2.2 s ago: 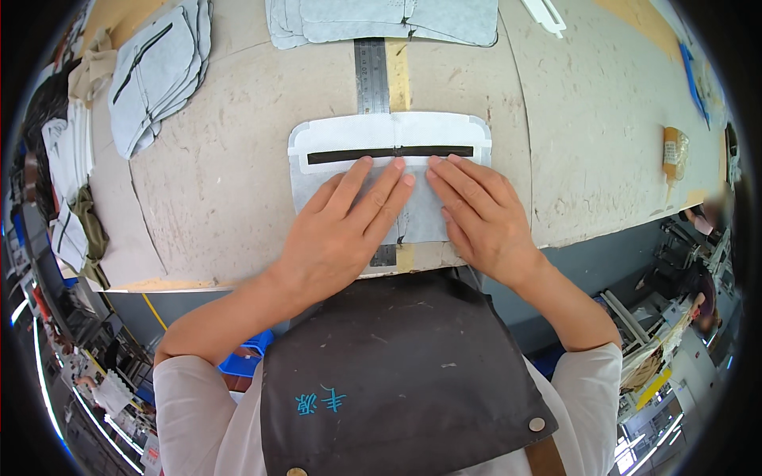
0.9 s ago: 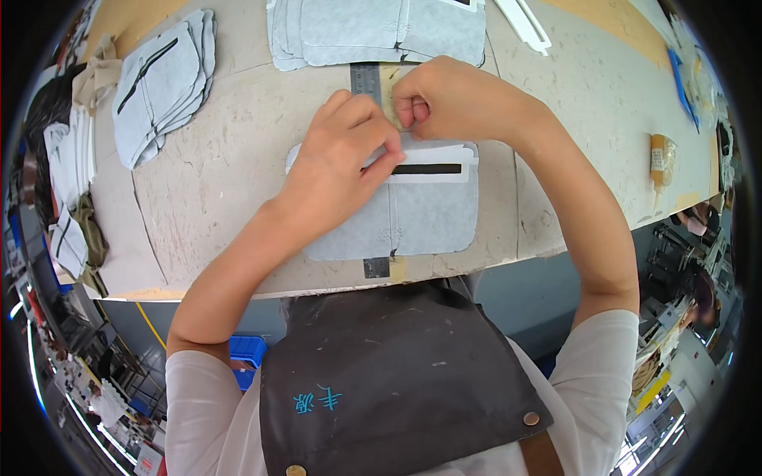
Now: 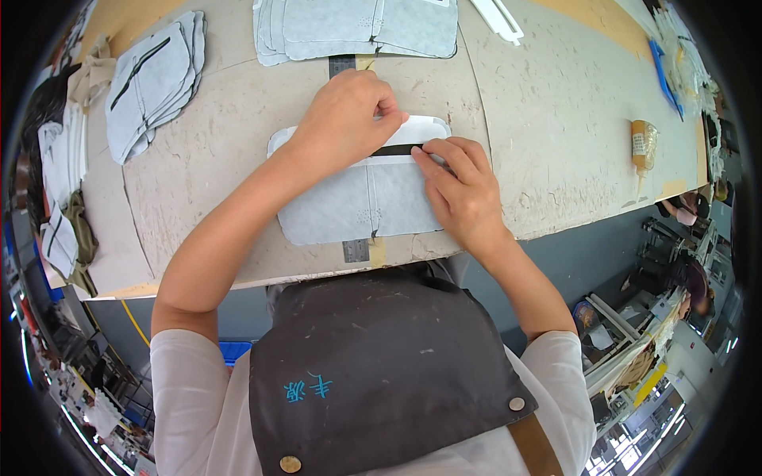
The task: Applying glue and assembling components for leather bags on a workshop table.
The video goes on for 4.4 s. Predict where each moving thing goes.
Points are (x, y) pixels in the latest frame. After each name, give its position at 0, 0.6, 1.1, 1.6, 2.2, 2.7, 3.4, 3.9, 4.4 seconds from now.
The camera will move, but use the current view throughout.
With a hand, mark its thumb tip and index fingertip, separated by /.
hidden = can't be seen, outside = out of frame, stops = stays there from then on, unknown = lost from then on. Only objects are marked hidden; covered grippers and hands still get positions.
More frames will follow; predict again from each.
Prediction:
left hand: (400, 119)/(379, 122) (394, 120)/(377, 122) (342, 127)/(330, 118) (323, 136)/(312, 127) (349, 188)/(360, 140) (332, 160)/(337, 142) (296, 176)/(298, 162) (301, 189)/(310, 164) (334, 149)/(331, 131)
right hand: (431, 176)/(420, 154) (429, 177)/(416, 151) (419, 174)/(396, 140) (392, 176)/(364, 146) (396, 171)/(377, 141) (405, 175)/(380, 150) (381, 158)/(363, 138) (388, 169)/(364, 155) (404, 185)/(376, 163)

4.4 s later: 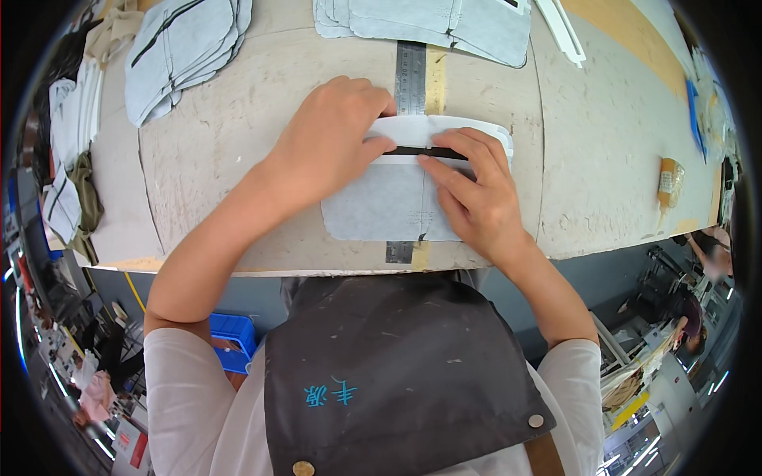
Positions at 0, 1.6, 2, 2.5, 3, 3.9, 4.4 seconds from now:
left hand: (383, 138)/(383, 118) (382, 147)/(401, 132) (384, 141)/(397, 130) (377, 140)/(396, 130) (387, 139)/(400, 127) (364, 138)/(369, 128) (363, 141)/(368, 133)
right hand: (449, 186)/(427, 160) (449, 171)/(427, 143) (441, 169)/(422, 143) (437, 169)/(420, 142) (432, 169)/(419, 141) (447, 170)/(428, 138) (446, 167)/(434, 132)

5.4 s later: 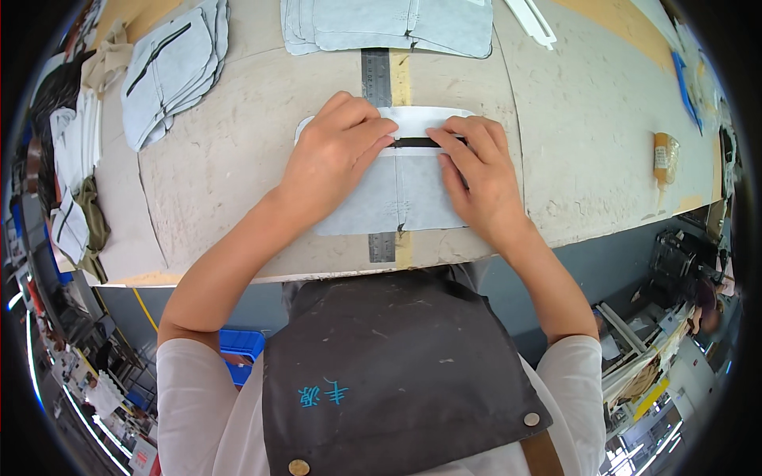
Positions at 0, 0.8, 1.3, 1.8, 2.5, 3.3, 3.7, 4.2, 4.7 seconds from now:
grey and black leather panel: (392, 170) (392, 170) (392, 170) (392, 172) (393, 170) (398, 170) (403, 164) (405, 163) (409, 165)
left hand: (382, 143)/(389, 131) (345, 201)/(342, 129) (323, 206)/(323, 141) (352, 138)/(349, 119) (334, 124)/(332, 121) (345, 125)/(345, 127) (318, 132)/(320, 129) (314, 129)/(319, 126) (322, 144)/(326, 128)
right hand: (447, 160)/(435, 133) (422, 174)/(413, 126) (449, 184)/(444, 129) (471, 133)/(475, 104) (475, 136)/(469, 125) (481, 135)/(477, 125) (493, 131)/(487, 122) (499, 133)/(493, 124) (502, 143)/(499, 124)

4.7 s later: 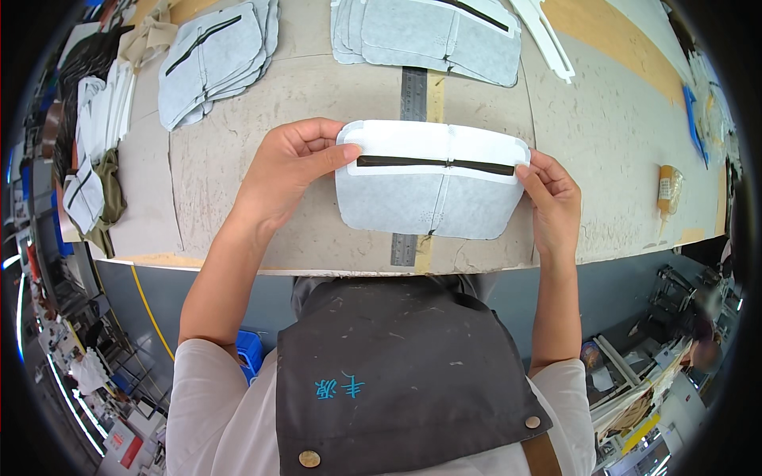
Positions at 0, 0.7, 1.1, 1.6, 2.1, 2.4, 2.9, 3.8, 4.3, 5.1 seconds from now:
grey and black leather panel: (433, 178) (456, 146) (444, 172) (443, 177) (442, 175) (440, 174) (445, 170) (454, 171) (470, 143) (429, 20)
bunch of white slotted strips: (545, 36) (545, 36) (545, 36) (545, 36) (545, 36) (545, 36) (545, 36) (545, 36) (545, 36) (556, 50)
left hand: (356, 149)/(360, 136) (335, 120)/(335, 107) (338, 203)/(362, 191) (340, 210)/(366, 191) (341, 208)/(362, 192) (341, 206)/(362, 192) (339, 204)/(365, 189) (370, 216)/(387, 202) (370, 82)/(371, 61) (491, 113)/(495, 72)
right hand: (517, 166)/(516, 150) (547, 173)/(553, 156) (529, 248)/(522, 227) (515, 245)/(507, 215) (516, 245)/(509, 214) (515, 244)/(505, 215) (515, 235)/(508, 209) (496, 232)/(505, 191) (546, 131)/(537, 125) (548, 56)/(546, 54)

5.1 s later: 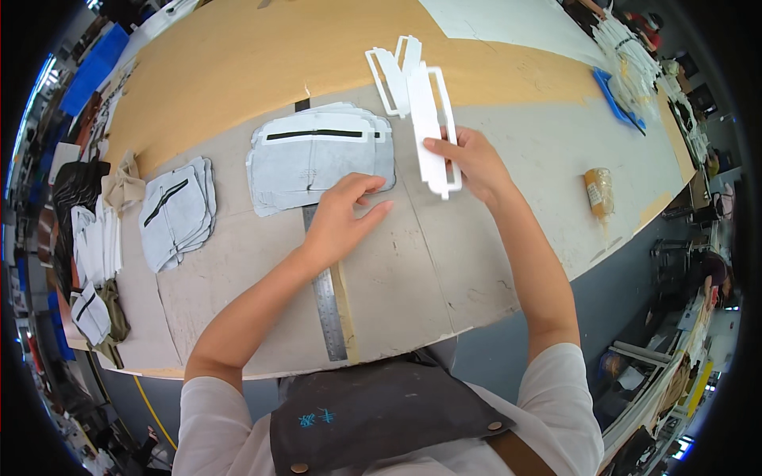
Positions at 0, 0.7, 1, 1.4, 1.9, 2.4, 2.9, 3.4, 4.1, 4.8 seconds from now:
bunch of white slotted strips: (433, 129) (476, 245) (505, 248) (476, 249) (465, 251) (415, 229) (462, 252) (427, 241) (447, 241) (470, 250)
white slotted strip: hidden hidden hidden hidden hidden (582, 246) (519, 231) (580, 221) (547, 223) (556, 224)
white slotted strip: hidden hidden hidden hidden hidden hidden hidden (484, 249) (473, 232) (505, 232)
left hand: (388, 216)/(384, 177) (467, 256)/(467, 252) (477, 246)/(469, 231) (487, 255)/(480, 257) (484, 254)/(471, 237) (439, 223)/(429, 217) (493, 265)/(483, 249) (451, 261)/(444, 251) (476, 250)/(465, 236) (499, 251)/(493, 246)
right hand: (425, 140)/(430, 134) (490, 265)/(515, 237) (489, 274)/(484, 262) (477, 285)/(479, 277) (463, 293)/(466, 296) (583, 241)/(571, 238) (483, 280)/(481, 280) (609, 216)/(598, 228) (551, 237)/(559, 245) (516, 225)/(511, 230)

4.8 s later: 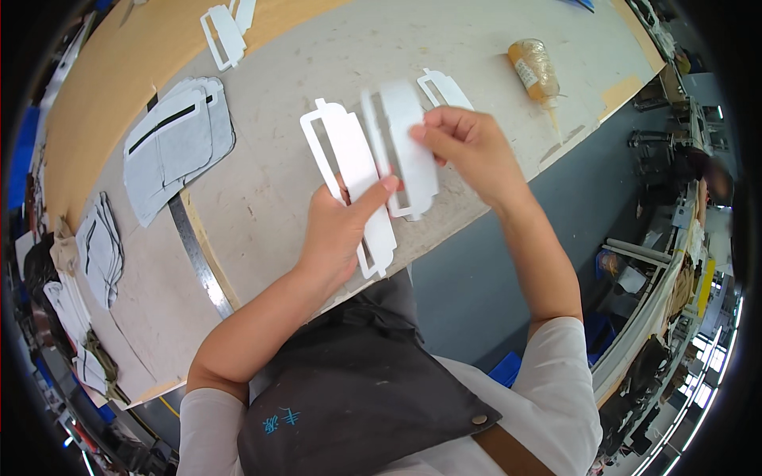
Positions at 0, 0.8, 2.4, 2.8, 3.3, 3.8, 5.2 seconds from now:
bunch of white slotted strips: (350, 187) (286, 189) (262, 79) (255, 86) stops
white slotted strip: hidden (481, 79) (359, 167) stops
amber glue bottle: (535, 70) (535, 70) (535, 70) (535, 70) (535, 70) (536, 64) (341, 56)
left hand: (391, 177)/(388, 172) (317, 174)/(314, 186) (263, 58)/(245, 46) (368, 191)/(344, 127) (403, 214)/(380, 143) (401, 257)/(397, 197) unknown
right hand: (410, 137)/(410, 145) (524, 95)/(493, 112) (362, 215)/(383, 220) (393, 146)/(400, 126) (405, 134)/(400, 92) (519, 61)/(548, 39) (353, 46)/(363, 35)

